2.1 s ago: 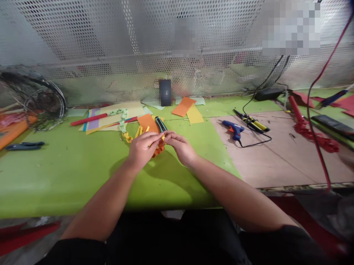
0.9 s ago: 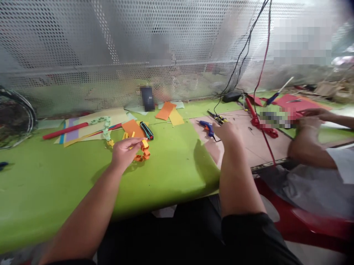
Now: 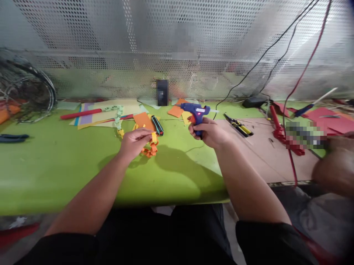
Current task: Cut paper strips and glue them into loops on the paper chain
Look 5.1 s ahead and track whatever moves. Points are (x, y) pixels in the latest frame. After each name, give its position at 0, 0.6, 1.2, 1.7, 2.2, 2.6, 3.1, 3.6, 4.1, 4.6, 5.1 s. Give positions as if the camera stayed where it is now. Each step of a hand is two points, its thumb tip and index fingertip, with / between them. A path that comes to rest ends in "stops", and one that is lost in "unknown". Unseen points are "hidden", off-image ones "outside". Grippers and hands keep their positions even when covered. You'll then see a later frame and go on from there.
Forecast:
blue hot glue gun: (196, 113) (175, 131) (175, 132) (176, 132) (177, 134) (178, 134) (221, 124) (220, 130) stops
left hand: (154, 136)/(154, 133) (154, 136)/(155, 135) (154, 136)/(155, 135) (153, 136)/(155, 135) (153, 136)/(154, 135) (151, 135)/(153, 134) (154, 137)/(155, 136) (155, 139)/(157, 138) (155, 139)/(157, 139) (155, 139)/(156, 138) (158, 142)/(158, 142)
right hand: (192, 127)/(192, 124) (179, 135)/(174, 143) (176, 135)/(174, 145) (175, 137)/(181, 153) (174, 140)/(177, 149) (178, 139)/(182, 134) (218, 126)/(222, 133) (176, 135)/(173, 133) (163, 139)/(165, 143) (174, 132)/(171, 132) (160, 146)/(158, 146)

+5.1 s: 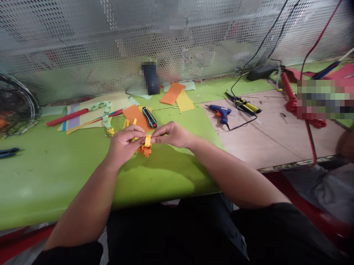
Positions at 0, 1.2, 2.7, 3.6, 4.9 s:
left hand: (147, 138)/(148, 138) (149, 139)/(148, 137) (150, 140)/(151, 137) (147, 140)/(152, 140) (146, 136)/(145, 127)
right hand: (149, 143)/(149, 142) (153, 136)/(145, 130) (149, 142)/(146, 138) (150, 143)/(144, 140) (151, 140)/(146, 138)

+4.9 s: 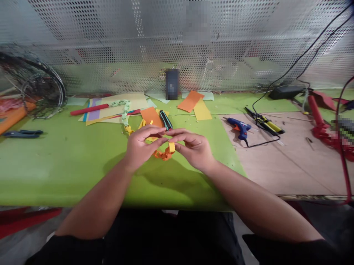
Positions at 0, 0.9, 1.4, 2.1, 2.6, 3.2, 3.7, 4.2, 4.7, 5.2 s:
orange, yellow and green paper chain: (163, 155) (156, 150) (154, 150) (156, 149) (155, 150) (155, 150) (167, 150) (165, 156) (130, 141) (131, 141)
left hand: (167, 139)/(167, 130) (131, 133)/(128, 145) (108, 124)/(102, 124) (124, 108)/(96, 80) (118, 121)/(118, 119) (121, 115)/(117, 107) (162, 143)/(167, 119) (176, 145)/(175, 139) (121, 108)/(129, 107) (119, 107)/(129, 110)
right hand: (172, 144)/(169, 141) (180, 136)/(175, 136) (176, 141)/(171, 141) (177, 139)/(172, 140) (176, 141)/(171, 142) (175, 142)/(170, 143) (177, 140)/(173, 139) (176, 143)/(170, 138) (153, 125)/(150, 124) (150, 128)/(149, 128)

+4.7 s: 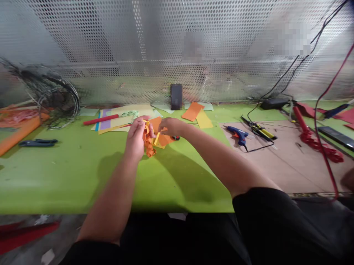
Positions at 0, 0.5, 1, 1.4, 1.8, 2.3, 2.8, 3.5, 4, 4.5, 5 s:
orange, yellow and green paper chain: (149, 147) (148, 148) (159, 149) (168, 151) (175, 154) (174, 155) (168, 156) (167, 157) (170, 156) (174, 157) (176, 159)
yellow paper strip: (157, 138) (156, 142) (186, 139) (181, 144) (179, 142) (176, 140) (175, 150) (171, 145) (174, 142) (175, 144) (178, 148)
left hand: (144, 120)/(148, 119) (141, 119)/(146, 121) (161, 132)/(165, 134) (171, 140)/(172, 131) (179, 147)/(178, 131) (180, 146)/(173, 138) (173, 138)/(172, 140) (173, 141)/(169, 142) (174, 141)/(171, 145) (172, 143)/(177, 144) (175, 146)/(178, 145)
right hand: (162, 133)/(159, 133) (159, 136)/(158, 136) (184, 138)/(183, 136) (182, 143)/(182, 148) (182, 144)/(185, 143) (183, 145)/(190, 141) (183, 150)/(178, 144) (175, 151)/(175, 156) (177, 147)/(178, 149) (176, 146)/(180, 150) (177, 147)/(184, 149)

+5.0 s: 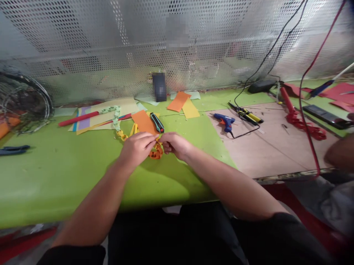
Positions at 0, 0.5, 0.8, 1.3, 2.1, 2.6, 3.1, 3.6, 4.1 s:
blue hot glue gun: (225, 121) (225, 121) (222, 118) (198, 105) (156, 123) (152, 128) (155, 128) (157, 126) (163, 120)
yellow paper strip: (158, 141) (154, 139) (155, 139) (155, 139) (155, 138) (155, 139) (156, 139) (155, 139) (152, 137)
left hand: (155, 140)/(159, 139) (151, 138)/(153, 139) stops
right hand: (156, 141)/(165, 142) (213, 117)/(221, 125) (218, 127)/(227, 125) (207, 118)/(208, 117) (178, 125)/(180, 133) (175, 128)/(178, 137) (173, 130)/(178, 137) (173, 130)/(181, 137) (179, 127)/(185, 126)

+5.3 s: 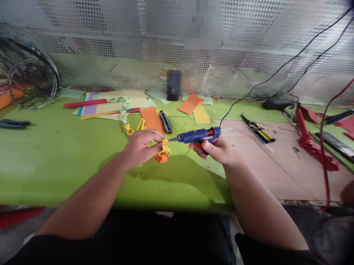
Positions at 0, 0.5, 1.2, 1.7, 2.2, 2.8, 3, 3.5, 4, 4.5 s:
blue hot glue gun: (198, 136) (192, 138) (192, 138) (211, 124) (228, 129) (235, 134) stops
yellow paper strip: (165, 144) (164, 146) (162, 143) (163, 140) (165, 144) (169, 148) (169, 149) (170, 146) (171, 146) (171, 151)
left hand: (168, 145)/(167, 147) (167, 145)/(165, 148) (165, 145)/(163, 145) (163, 140)/(162, 144) (165, 142)/(168, 144) (167, 147)/(172, 149) (168, 147)/(172, 149) (173, 148)/(173, 146) (168, 144)/(170, 144) (166, 149)/(171, 148)
right hand: (202, 143)/(191, 148) (194, 143)/(192, 152) (191, 147)/(196, 155) (201, 129)/(208, 125) (215, 122)/(217, 121) (171, 149)/(171, 143) (171, 150)/(172, 146) (172, 148)/(174, 143) (173, 145)/(174, 144) (173, 152)/(175, 148)

